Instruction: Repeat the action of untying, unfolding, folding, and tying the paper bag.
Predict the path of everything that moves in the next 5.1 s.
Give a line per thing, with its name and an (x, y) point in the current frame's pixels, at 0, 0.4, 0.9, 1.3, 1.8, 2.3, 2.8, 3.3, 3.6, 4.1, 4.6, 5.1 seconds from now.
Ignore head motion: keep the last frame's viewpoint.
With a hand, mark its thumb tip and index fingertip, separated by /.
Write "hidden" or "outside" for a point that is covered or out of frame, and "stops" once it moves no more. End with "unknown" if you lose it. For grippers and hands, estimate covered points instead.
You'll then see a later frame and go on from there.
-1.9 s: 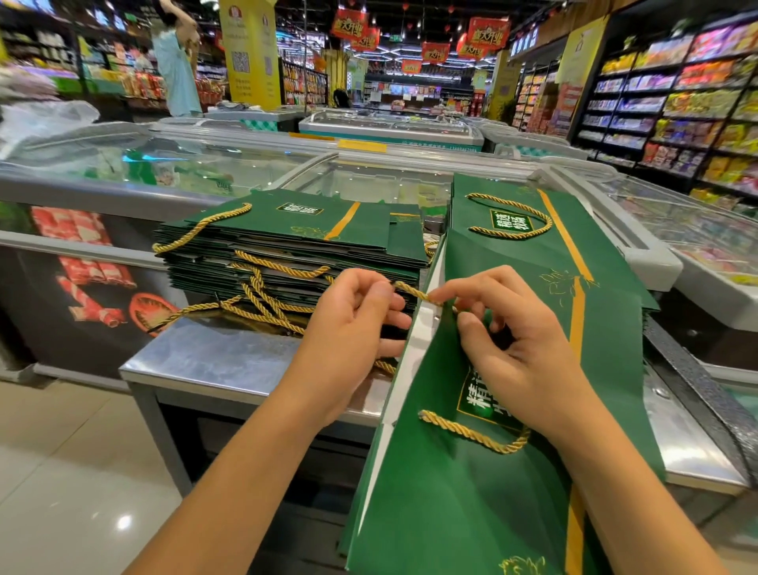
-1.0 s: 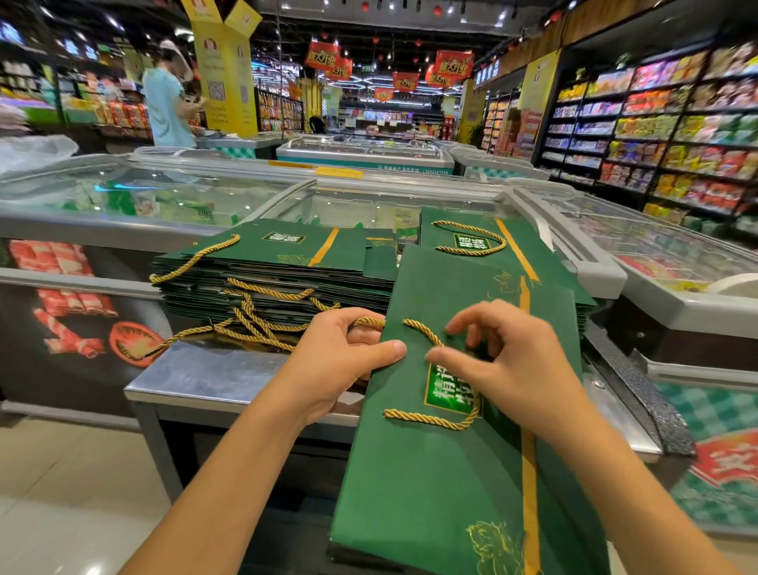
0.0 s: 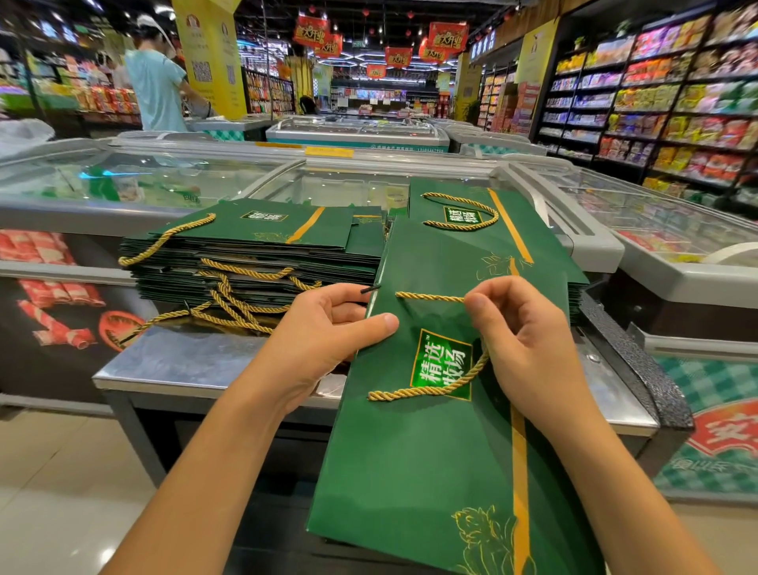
green paper gift bag with gold rope handles: (464, 373) (465, 373) (462, 377) (463, 378) (463, 379) (419, 258) (432, 144) (457, 220) (443, 267) (431, 293) stops
left hand: (392, 321)/(388, 298) (393, 314)/(389, 296) (364, 291)/(391, 302) (367, 298)/(387, 302) (379, 319)/(382, 305) (325, 210)/(320, 198) (310, 105)/(320, 124) (384, 258)/(377, 226) (371, 287)/(376, 254) (353, 333)/(332, 302) (494, 410)/(465, 383) (415, 337)/(415, 329)
right hand: (472, 299)/(468, 307) (485, 286)/(480, 313) (466, 304)/(467, 308) (461, 311)/(459, 315) (472, 305)/(473, 300) (484, 337)/(486, 273) (532, 233)/(518, 160) (539, 268)/(542, 243) (528, 340)/(581, 251) (491, 360)/(509, 333) stops

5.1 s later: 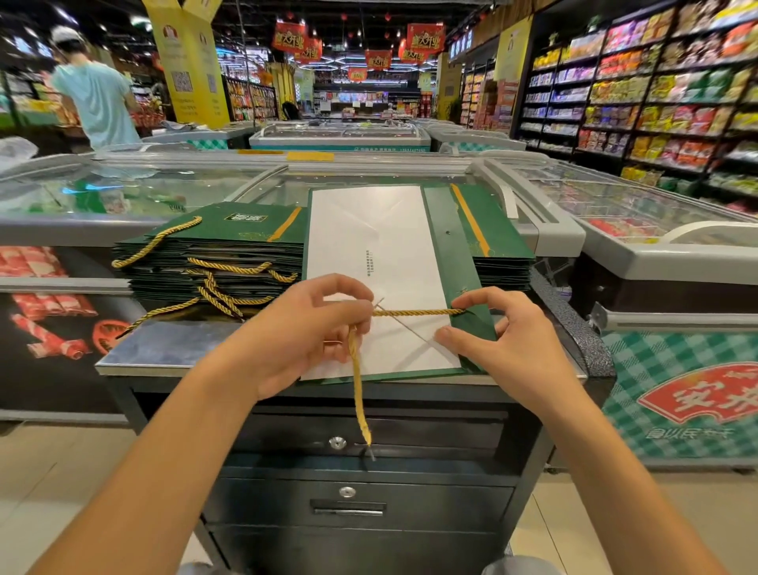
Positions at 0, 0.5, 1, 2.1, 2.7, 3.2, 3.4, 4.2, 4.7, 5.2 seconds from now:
green paper gift bag with gold rope handles: (391, 276) (389, 278) (387, 278) (394, 305) (399, 345) (395, 356) (392, 356) stops
left hand: (374, 311)/(374, 305) (280, 277)/(296, 261) (317, 284)/(319, 264) (448, 320)/(453, 312) (443, 355)/(447, 350) (441, 291)/(442, 290) (449, 285)/(442, 284) (445, 289)/(441, 280) (455, 276)/(446, 286) (441, 287)/(439, 294)
right hand: (442, 329)/(455, 303) (440, 329)/(454, 304) (439, 331)/(453, 305) (467, 321)/(465, 313) (470, 291)/(472, 268) (457, 300)/(465, 282) (461, 301)/(465, 282) (466, 293)/(457, 270) (461, 300)/(453, 264) (452, 309)/(446, 288)

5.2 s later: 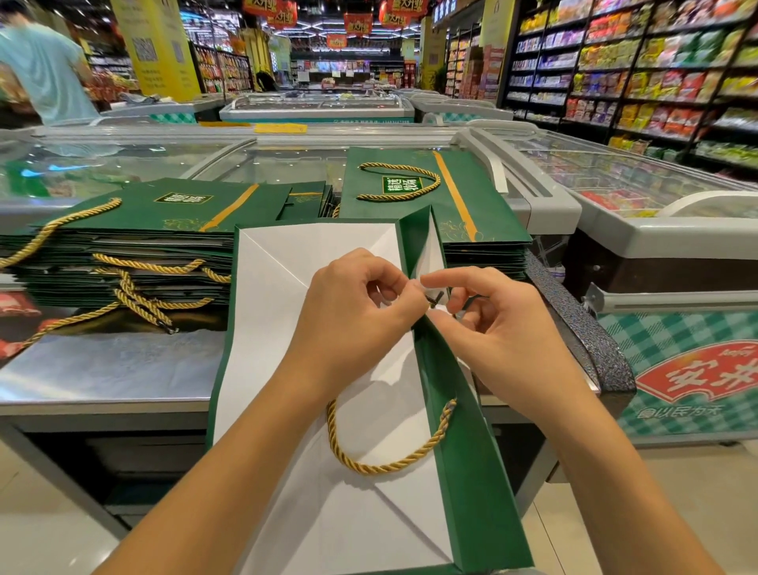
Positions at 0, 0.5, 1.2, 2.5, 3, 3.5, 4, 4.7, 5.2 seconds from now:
green paper gift bag with gold rope handles: (353, 379) (352, 381) (357, 381) (345, 385) (327, 391) (323, 347) hidden (417, 59) (431, 140)
left hand: (417, 283)/(415, 292) (422, 280)/(415, 294) (413, 298)/(404, 302) (262, 318)/(229, 292) (246, 346)/(220, 315) (208, 315)/(205, 293) (68, 33)/(106, 50) (321, 119)/(314, 92) (380, 171)/(362, 152)
right hand: (431, 310)/(424, 284) (488, 270)/(482, 271) (435, 314)/(432, 266) (430, 316)/(440, 259) (431, 316)/(433, 319) (472, 278)/(476, 267) (596, 11)/(544, 52) (531, 131)/(531, 104) (499, 172)/(500, 155)

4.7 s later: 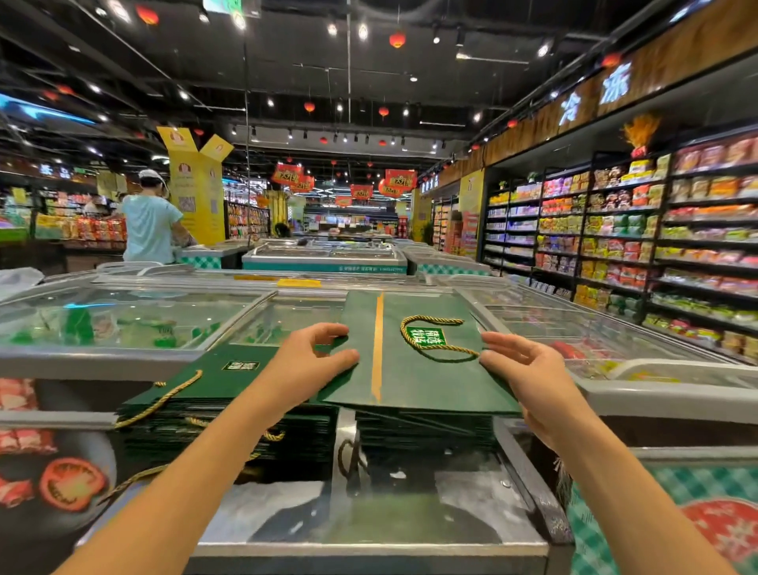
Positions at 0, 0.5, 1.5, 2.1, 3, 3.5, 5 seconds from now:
green paper gift bag with gold rope handles: (415, 346) (422, 350) (417, 367) (424, 369) stops
green paper gift bag with gold rope handles: (231, 377) (231, 377) (231, 377) (231, 377) (258, 343) (338, 401) (353, 405)
left hand: (359, 347)/(354, 326) (388, 358)/(375, 340) (411, 369)/(402, 349) (346, 338)/(341, 340) (190, 369)/(171, 368) (264, 466)/(251, 446) (277, 460)/(281, 468)
right hand: (479, 356)/(478, 339) (468, 361)/(469, 346) (419, 373)/(429, 352) (385, 351)/(391, 344) (276, 362)/(316, 359) (378, 464)/(399, 408) (312, 520)/(292, 485)

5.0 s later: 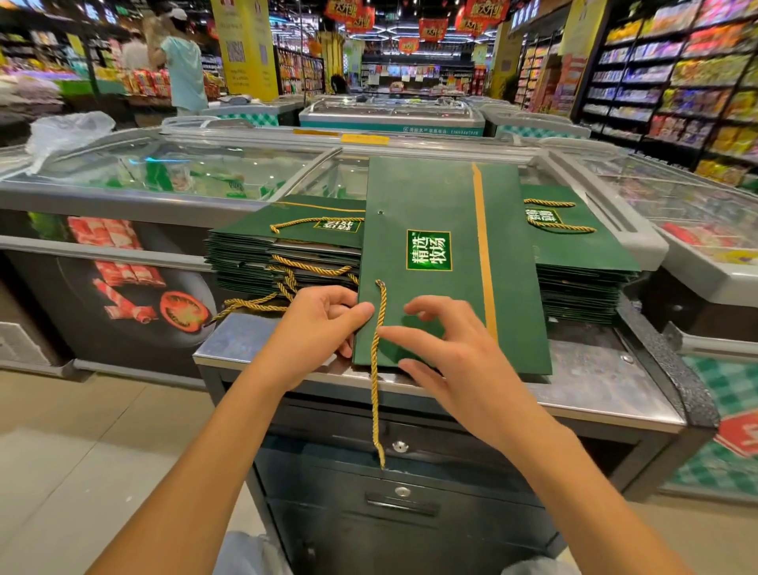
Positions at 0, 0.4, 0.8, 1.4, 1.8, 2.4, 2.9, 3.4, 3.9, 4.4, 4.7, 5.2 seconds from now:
green paper gift bag with gold rope handles: (448, 261) (449, 266) (448, 268) (445, 272) (445, 272) (449, 271) (447, 305) (462, 353) (467, 376) (469, 369) stops
left hand: (368, 306)/(373, 314) (370, 314)/(365, 299) (394, 334)/(394, 339) (392, 247)/(391, 253) (415, 334)/(412, 321) (406, 310)/(410, 313) (390, 297)/(366, 263) (397, 338)/(386, 297) (367, 312)/(386, 286) (378, 309)/(388, 279) (383, 312)/(392, 275) (405, 319)/(395, 267)
right hand: (406, 365)/(387, 331) (409, 321)/(414, 323) (423, 307)/(427, 306) (419, 316)/(418, 326) (438, 300)/(433, 314) (419, 325)/(414, 301) (424, 347)/(423, 349) (428, 303)/(427, 301) (412, 309)/(412, 308) (417, 309)/(414, 308) (417, 307)/(413, 303) (412, 305)/(410, 305)

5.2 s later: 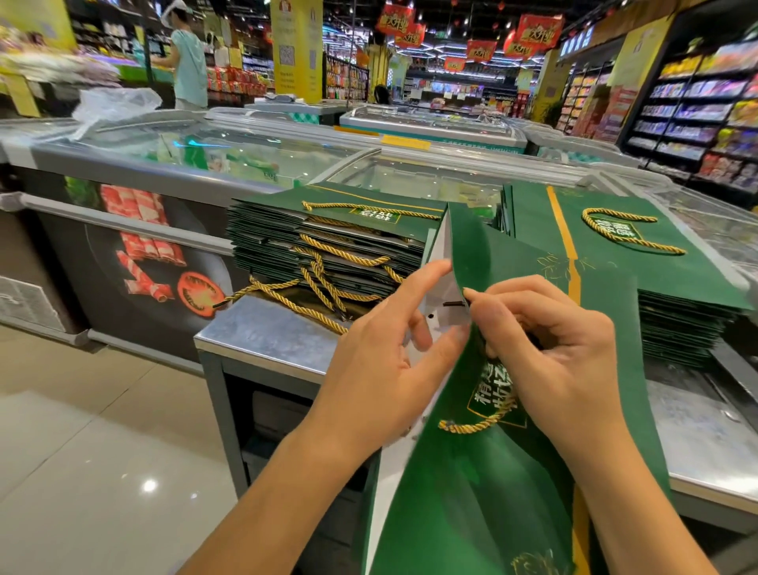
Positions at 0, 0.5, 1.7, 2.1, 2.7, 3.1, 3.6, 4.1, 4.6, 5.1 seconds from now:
green paper gift bag with gold rope handles: (527, 397) (528, 396) (517, 392) (517, 399) (519, 397) (517, 376) (532, 235) (710, 107) (517, 270) (491, 309)
left hand: (461, 325)/(451, 259) (460, 319)/(467, 300) (420, 344)/(418, 303) (420, 344)/(420, 302) (418, 336)/(422, 302) (404, 314)/(401, 284) (418, 166)/(410, 148) (476, 232)/(433, 232) (403, 288)/(401, 241) (393, 322)/(367, 278)
right hand: (474, 307)/(468, 309) (487, 312)/(480, 310) (498, 307)/(503, 295) (519, 325)/(532, 329) (559, 315)/(577, 332) (584, 336)/(604, 312) (531, 397)/(558, 244) outside/(754, 200) (704, 313)/(649, 281) (587, 323)/(584, 321)

